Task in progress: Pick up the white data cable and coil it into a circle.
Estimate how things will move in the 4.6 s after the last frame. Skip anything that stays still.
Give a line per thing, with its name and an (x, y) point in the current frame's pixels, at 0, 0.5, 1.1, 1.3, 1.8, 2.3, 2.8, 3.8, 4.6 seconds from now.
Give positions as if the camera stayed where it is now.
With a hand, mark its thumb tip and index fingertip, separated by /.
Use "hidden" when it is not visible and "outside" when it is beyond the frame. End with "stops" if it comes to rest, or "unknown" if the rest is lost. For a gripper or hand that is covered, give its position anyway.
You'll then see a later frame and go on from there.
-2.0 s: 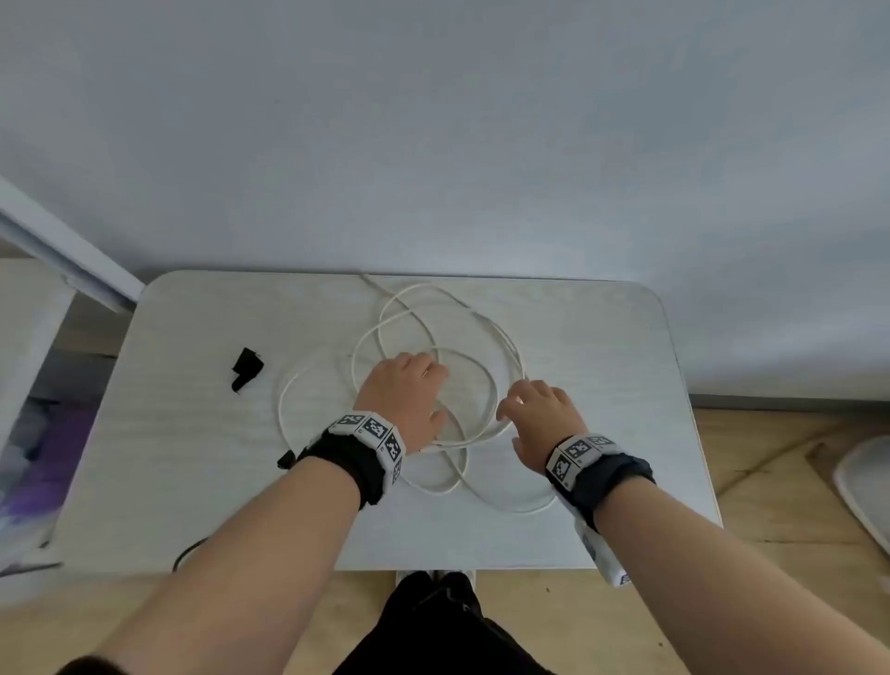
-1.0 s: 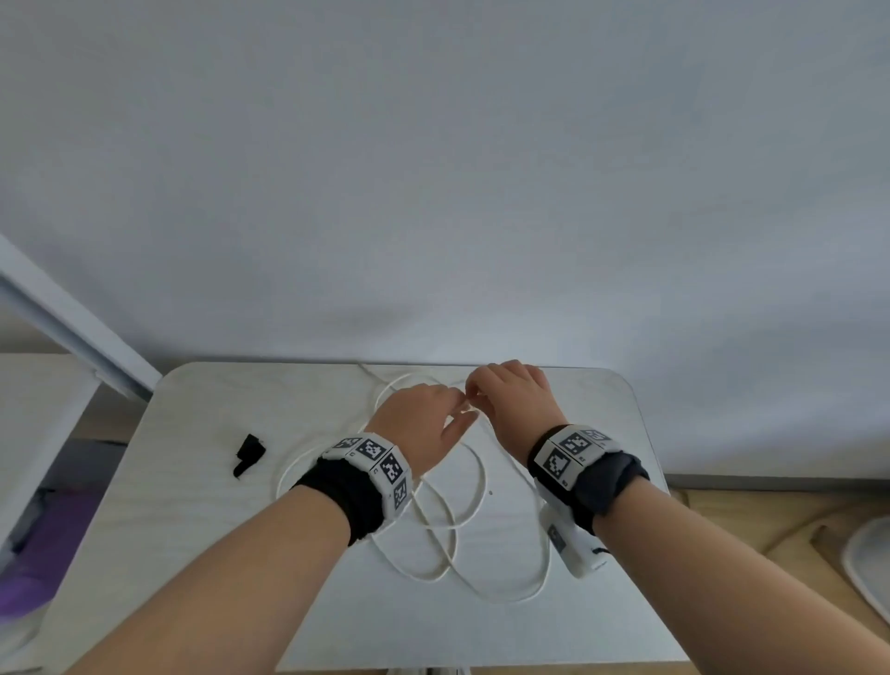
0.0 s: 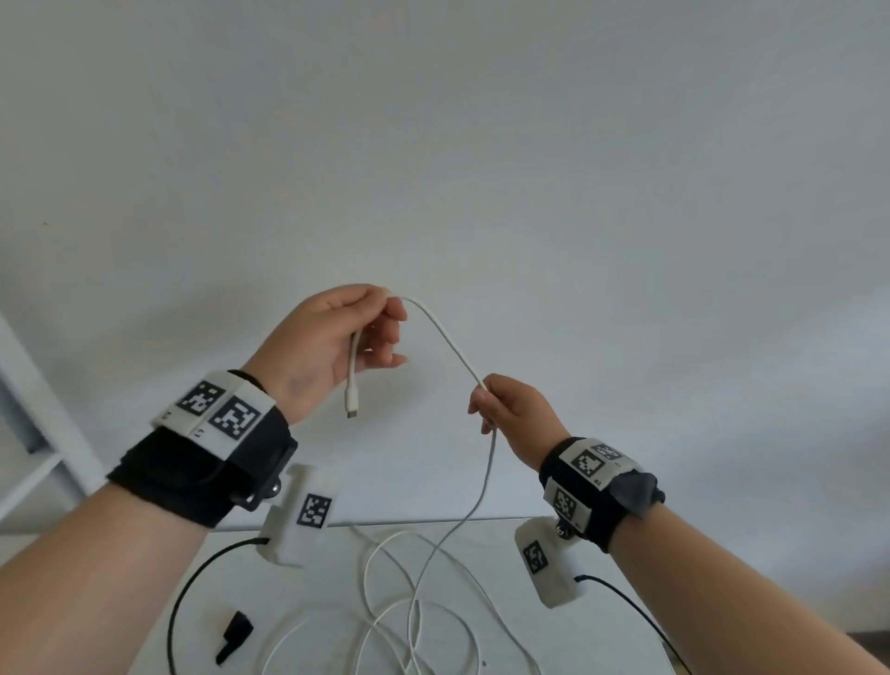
white data cable: (466, 508) (456, 406) (385, 468) (375, 475) (371, 428) (393, 435) (408, 432) (341, 314) (362, 426)
left hand: (387, 295)/(407, 316) (221, 197)/(243, 202) (321, 290)/(350, 285) (352, 333)/(377, 325) (387, 388)/(419, 392) (367, 373)/(402, 393) (362, 337)/(364, 375) (251, 230)/(264, 248) (387, 376)/(401, 399)
right hand: (475, 391)/(474, 416) (507, 421)/(504, 432) (440, 463)/(439, 470) (417, 449)/(415, 455) (407, 368)/(402, 380) (403, 335)/(403, 351) (417, 348)/(434, 376) (464, 457)/(471, 466) (411, 447)/(409, 451)

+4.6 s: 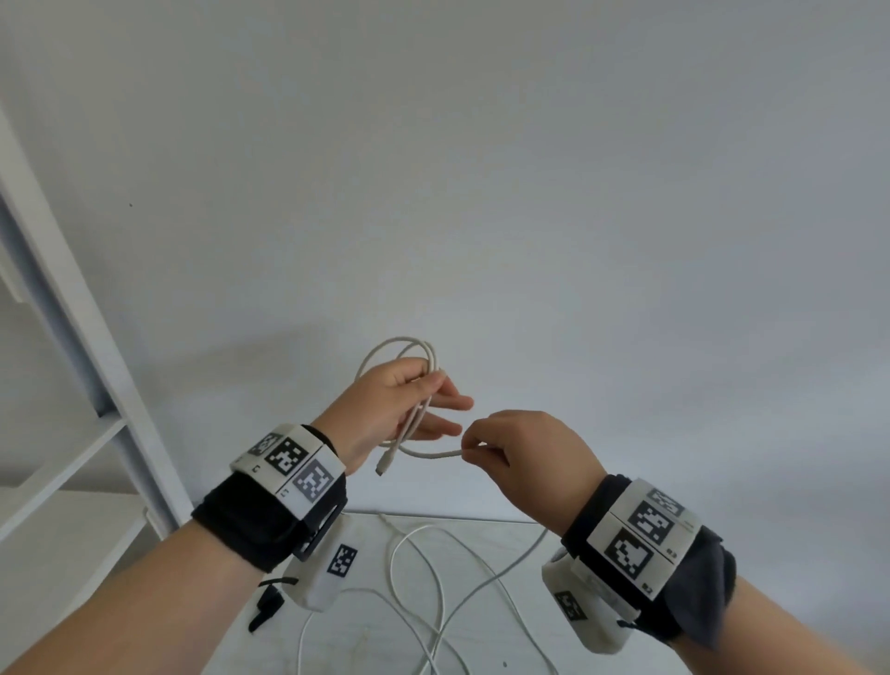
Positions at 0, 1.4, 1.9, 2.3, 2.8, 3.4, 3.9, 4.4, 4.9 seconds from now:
white data cable: (414, 418) (444, 443) (387, 354) (397, 375) (392, 399) (419, 428) (435, 452) (452, 468) (467, 466)
left hand: (442, 371)/(454, 395) (411, 373)/(403, 416) (328, 285)/(343, 312) (356, 304)/(366, 334) (392, 347)/(409, 364) (440, 392)/(447, 418) (467, 420)/(466, 444) (458, 406)/(471, 457) (435, 384)/(416, 432)
right hand: (462, 442)/(458, 446) (515, 383)/(535, 407) (558, 417)/(567, 445) (547, 449)/(550, 480) (465, 483)/(463, 492) (453, 478)/(446, 488) (452, 457)/(438, 468) (466, 418)/(498, 402) (515, 379)/(542, 396)

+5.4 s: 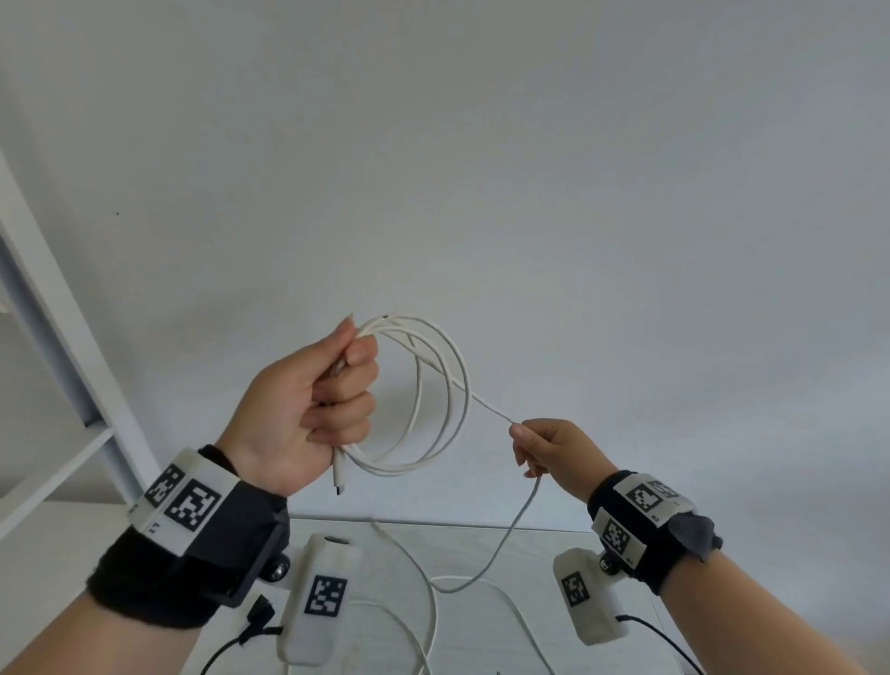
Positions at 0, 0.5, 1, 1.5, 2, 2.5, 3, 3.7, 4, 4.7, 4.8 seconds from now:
white data cable: (414, 399) (365, 358) (350, 370) (362, 415) (413, 451) (448, 474) (468, 487) (387, 357) (348, 328) (381, 392) (390, 398)
left hand: (356, 317)/(348, 362) (295, 291)/(304, 325) (309, 309)/(323, 339) (376, 364)/(386, 389) (444, 408)/(451, 444) (444, 444)/(462, 479) (451, 426)/(435, 486) (307, 285)/(315, 336) (261, 262)/(277, 308) (400, 366)/(406, 380) (414, 377)/(420, 392)
right hand: (505, 425)/(521, 462) (514, 470)/(514, 485) (509, 486)/(503, 512) (447, 487)/(442, 506) (440, 449)/(438, 471) (481, 397)/(475, 422) (482, 407)/(522, 423) (511, 438)/(525, 477) (531, 462)/(528, 484) (470, 470)/(469, 496) (460, 471)/(462, 497)

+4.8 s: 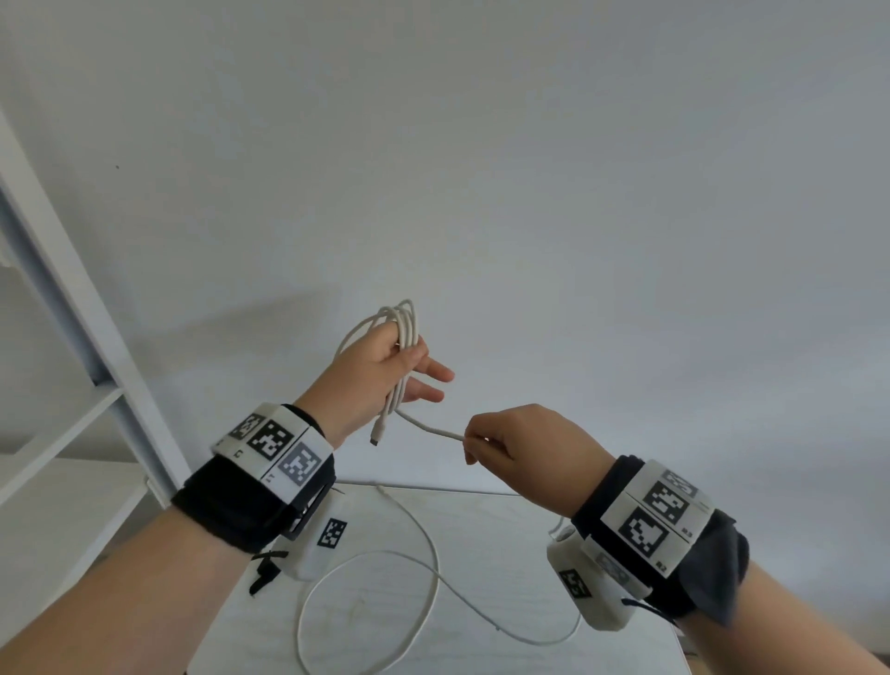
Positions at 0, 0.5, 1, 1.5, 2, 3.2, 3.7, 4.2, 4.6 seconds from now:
white data cable: (399, 359) (435, 404) (445, 438) (458, 474) (435, 421) (389, 369) (411, 381) (438, 418) (451, 448)
left hand: (423, 339)/(429, 354) (468, 398)/(461, 423) (459, 402)/(463, 450) (460, 415)/(452, 470) (378, 339)/(377, 400) (417, 357)/(421, 370) (454, 397)/(452, 405) (462, 413)/(465, 430) (459, 414)/(467, 471)
right hand: (468, 433)/(469, 459) (450, 421)/(442, 443) (453, 425)/(468, 437) (473, 415)/(521, 413) (510, 399)/(535, 436) (466, 479)/(461, 484) (438, 474)/(432, 479) (450, 433)/(435, 434) (459, 440)/(494, 410)

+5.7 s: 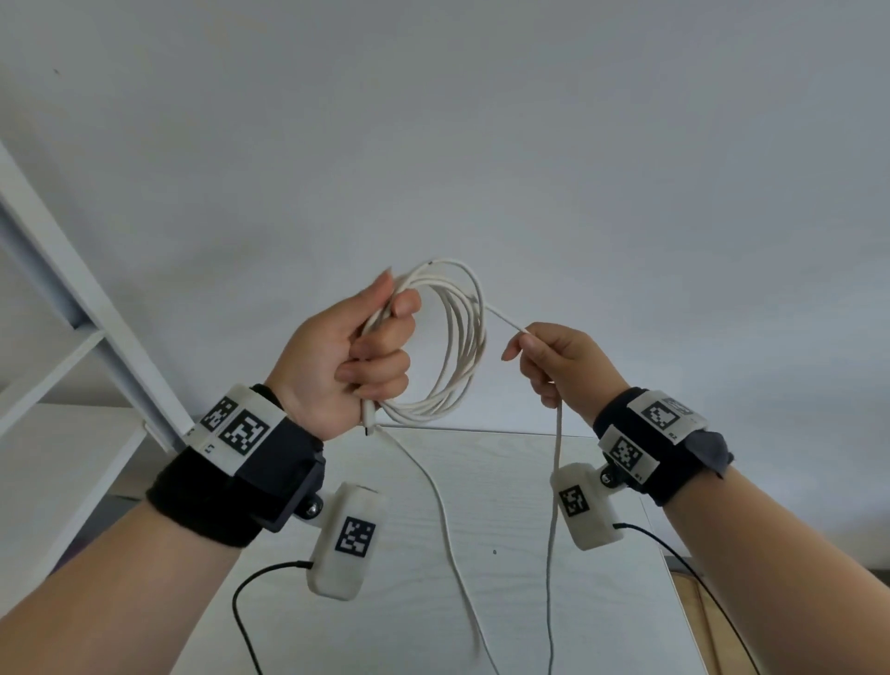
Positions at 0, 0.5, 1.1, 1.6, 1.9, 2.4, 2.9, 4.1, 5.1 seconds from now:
white data cable: (438, 345) (363, 268) (357, 281) (386, 305) (415, 337) (433, 376) (458, 386) (377, 276) (382, 308)
left hand: (389, 272)/(399, 312) (300, 192)/(323, 218) (336, 223)/(358, 247) (404, 271)/(418, 265) (439, 314)/(454, 299) (457, 345)/(475, 371) (464, 354)/(463, 407) (306, 209)/(330, 245) (388, 269)/(408, 295)
right hand: (519, 336)/(509, 361) (528, 396)/(518, 411) (480, 428)/(472, 446) (438, 454)/(431, 473) (435, 419)/(431, 438) (454, 364)/(439, 378) (459, 362)/(512, 345) (506, 371)/(500, 376) (442, 426)/(409, 413)

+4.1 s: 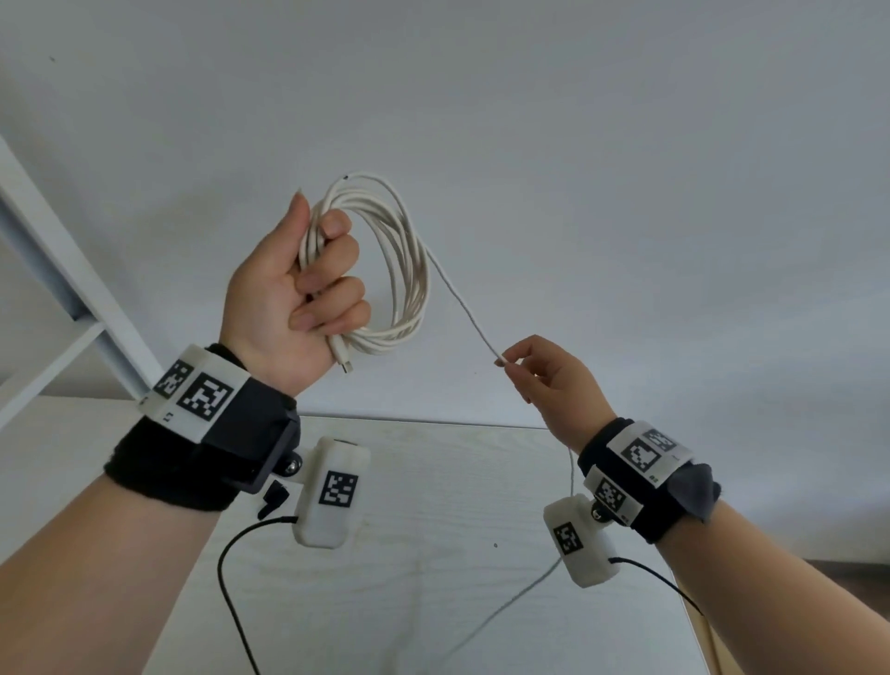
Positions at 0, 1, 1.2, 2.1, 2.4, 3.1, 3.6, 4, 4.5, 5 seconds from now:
white data cable: (378, 267) (383, 300) (396, 309) (454, 383) (469, 403) (377, 280) (383, 305) (413, 328) (451, 349) (466, 416)
left hand: (306, 199)/(330, 235) (390, 261)/(410, 287) (401, 273)/(418, 303) (447, 327)/(467, 388) (460, 339)/(460, 408) (311, 206)/(328, 247) (328, 227)/(357, 273) (393, 261)/(412, 310) (459, 319)/(474, 359) (469, 343)/(452, 447)
right hand: (508, 364)/(502, 370) (444, 419)/(410, 406) (431, 414)/(406, 410) (445, 354)/(479, 325) (464, 358)/(506, 334) (510, 351)/(502, 385) (450, 442)/(422, 425) (406, 451)/(402, 443) (405, 423)/(418, 430) (429, 411)/(471, 374)

